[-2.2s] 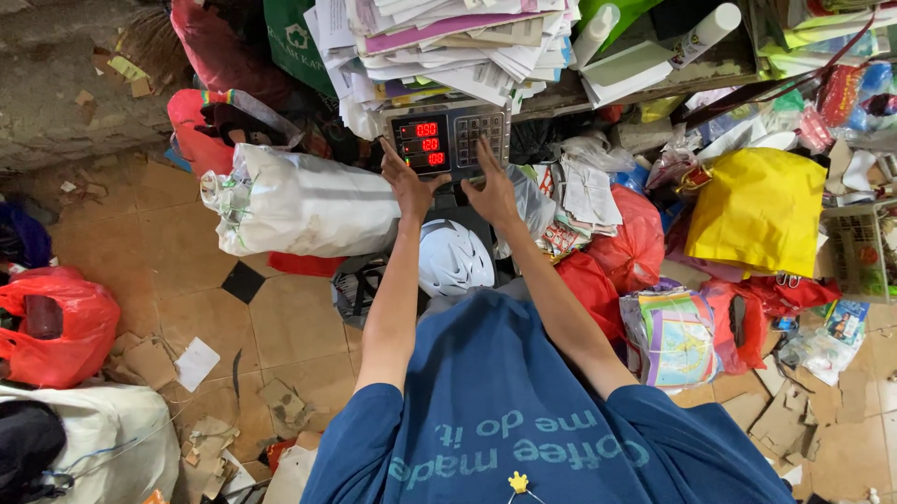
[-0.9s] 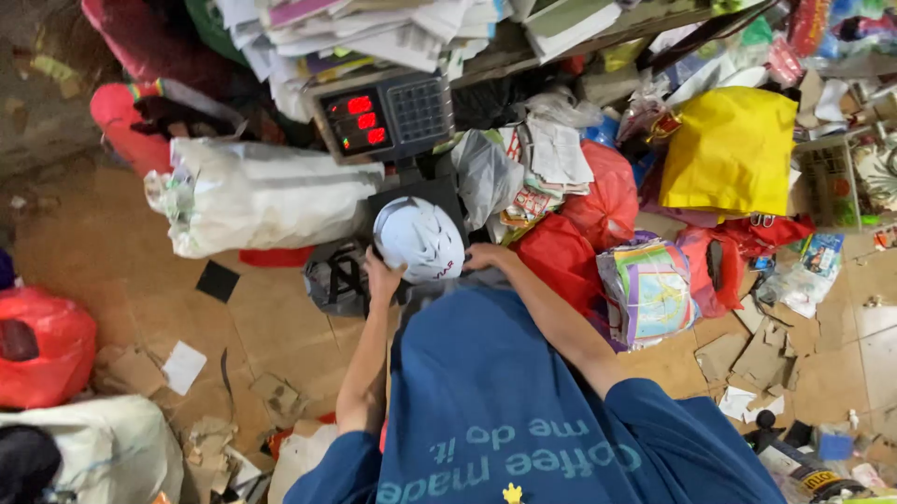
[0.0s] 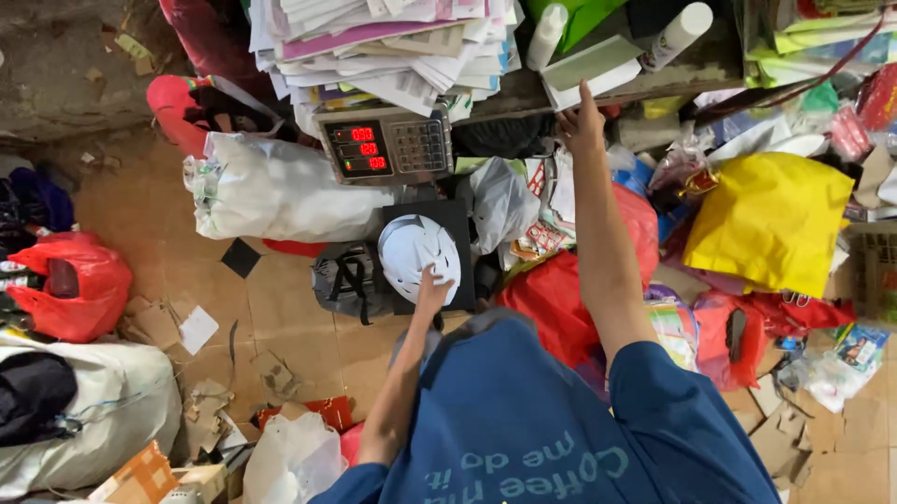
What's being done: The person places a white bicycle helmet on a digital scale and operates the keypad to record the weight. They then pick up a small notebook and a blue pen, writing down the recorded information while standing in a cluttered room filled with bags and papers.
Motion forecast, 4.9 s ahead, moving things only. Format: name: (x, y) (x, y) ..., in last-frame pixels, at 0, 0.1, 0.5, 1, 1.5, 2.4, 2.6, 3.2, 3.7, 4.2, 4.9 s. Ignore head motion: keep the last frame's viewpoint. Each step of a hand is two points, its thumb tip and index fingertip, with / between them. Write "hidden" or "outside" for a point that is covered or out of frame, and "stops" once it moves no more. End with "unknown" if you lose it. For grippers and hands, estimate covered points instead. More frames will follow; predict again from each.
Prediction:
white helmet: (419, 259) (422, 251) (441, 254) (394, 253) stops
small notebook: (591, 73) (596, 62) (609, 55) (521, 170) (423, 184) (390, 248) (399, 243) (416, 234) (411, 229) (410, 246) (395, 249)
blue pen: hidden hidden hidden hidden hidden (404, 251) (412, 249) (407, 232) (439, 215) hidden hidden
left hand: (456, 278)/(433, 257) (459, 282)/(437, 263) (468, 275)/(453, 259) (461, 228)/(452, 194) (453, 205)/(430, 150) (399, 242)/(397, 217) (409, 243)/(403, 209) (416, 243)/(390, 204) (415, 237)/(389, 202) (397, 240)/(402, 221) (420, 264)/(404, 231)
right hand: (588, 79)/(576, 98) (586, 73)/(580, 93) (585, 63)/(584, 73) (531, 199)/(529, 202) (452, 228)/(450, 218) (417, 260)/(415, 239) (423, 261)/(419, 239) (414, 260)/(417, 235) (441, 230)/(451, 223) (446, 234)/(460, 222) (421, 237)/(452, 216)

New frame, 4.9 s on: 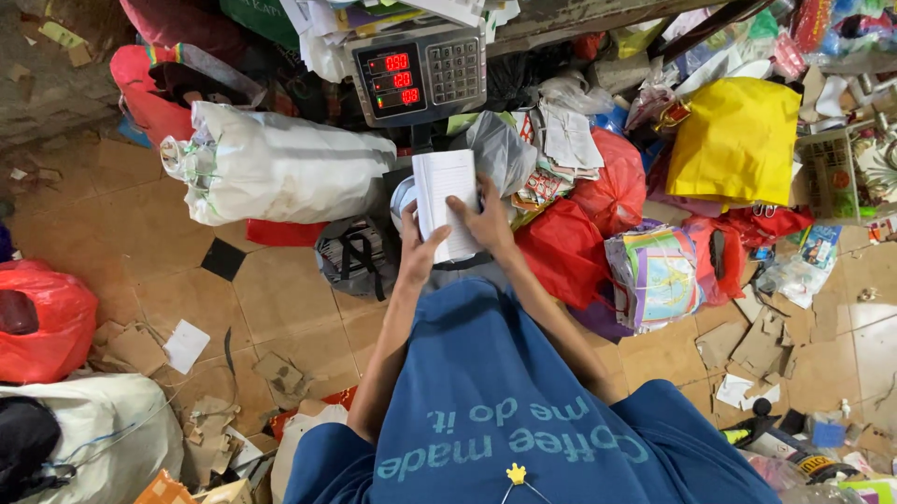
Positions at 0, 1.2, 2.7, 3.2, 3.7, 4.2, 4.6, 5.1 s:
small notebook: (448, 204) (467, 230) (394, 235) (430, 233) (445, 240) (445, 250) (449, 256) (454, 259)
blue pen: hidden (491, 208) (486, 224) (491, 230) (494, 225) (508, 265) (509, 246) (517, 244)
left hand: (449, 229)/(424, 199) (470, 251)/(465, 239) (403, 252)/(380, 237) (435, 253)/(411, 231) (439, 244)/(423, 222) (434, 247)/(420, 232) (436, 255)/(426, 237) (437, 259)/(436, 242)
right hand: (450, 200)/(473, 176) (467, 225)/(473, 221) (448, 228)/(443, 219) (456, 198)/(454, 170) (444, 212)/(445, 188) (466, 217)/(470, 209) (436, 254)/(456, 247) (436, 250)/(461, 248)

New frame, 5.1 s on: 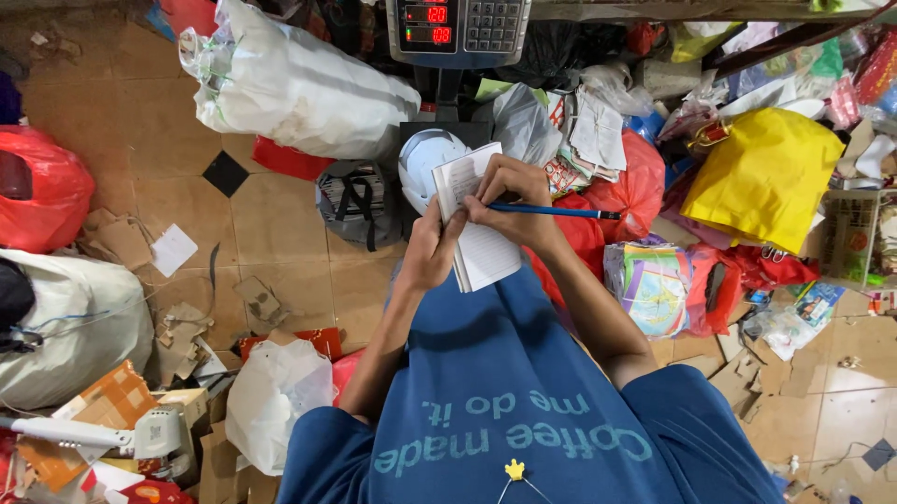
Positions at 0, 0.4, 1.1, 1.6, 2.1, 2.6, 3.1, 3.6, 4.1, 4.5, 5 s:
blue pen: (549, 211) (546, 209) (552, 210) (552, 211) (557, 213) (571, 220) (563, 234) stops
left hand: (460, 212)/(462, 196) (459, 213)/(461, 200) (459, 214)/(462, 198) (463, 217)/(465, 201) (463, 216)/(466, 200) (469, 216)/(465, 194) (479, 219)/(465, 193) stops
right hand: (464, 200)/(490, 204) (463, 201)/(489, 204) (467, 200)/(493, 207) (471, 198)/(497, 207) (475, 198)/(501, 207) (496, 193)/(519, 210) (484, 201)/(510, 212) stops

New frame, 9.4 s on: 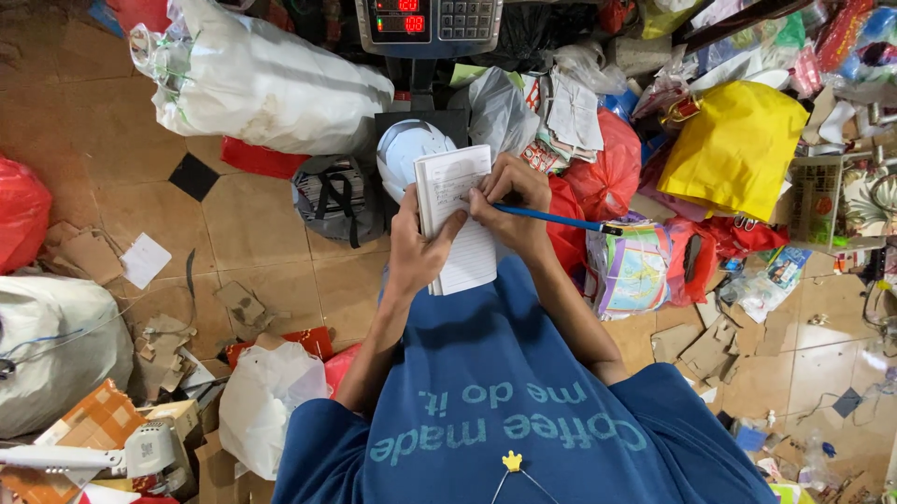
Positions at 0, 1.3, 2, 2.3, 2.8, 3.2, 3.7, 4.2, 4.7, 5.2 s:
small notebook: (457, 218) (441, 218) (435, 216) (443, 218) (458, 214) (467, 212) stops
blue pen: (552, 218) (537, 232) (531, 230) (546, 237) (560, 233) (570, 227) (574, 227) (568, 226) (568, 226) (576, 224)
left hand: (463, 213)/(448, 189) (457, 214)/(443, 190) (452, 211)/(439, 186) (461, 217)/(447, 192) (478, 212)/(466, 191) (485, 210)/(472, 188) stops
right hand: (473, 189)/(500, 202) (467, 193)/(491, 208) (457, 193)/(480, 205) (465, 200)/(491, 211) (482, 190)/(508, 205) (493, 185)/(521, 202) (495, 183)/(523, 201) (494, 181)/(521, 197) (492, 180)/(518, 199) (501, 178)/(526, 197)

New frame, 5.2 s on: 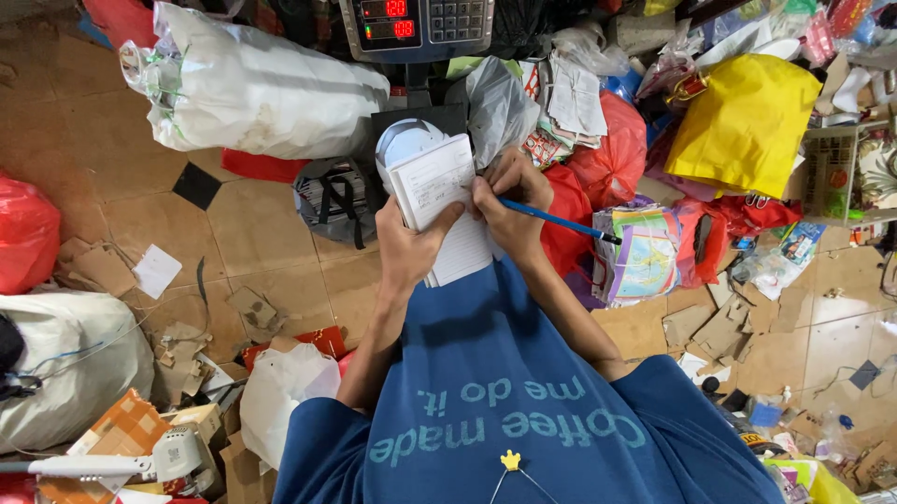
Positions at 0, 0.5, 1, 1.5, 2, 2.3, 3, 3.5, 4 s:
right hand: (477, 177)/(502, 194) (492, 184)/(511, 195) (483, 197)/(506, 198) (488, 187)/(511, 193) (483, 185)/(505, 193) (485, 182)/(507, 192) (490, 182)/(511, 195) (494, 180)/(512, 196) (495, 177)/(513, 191)

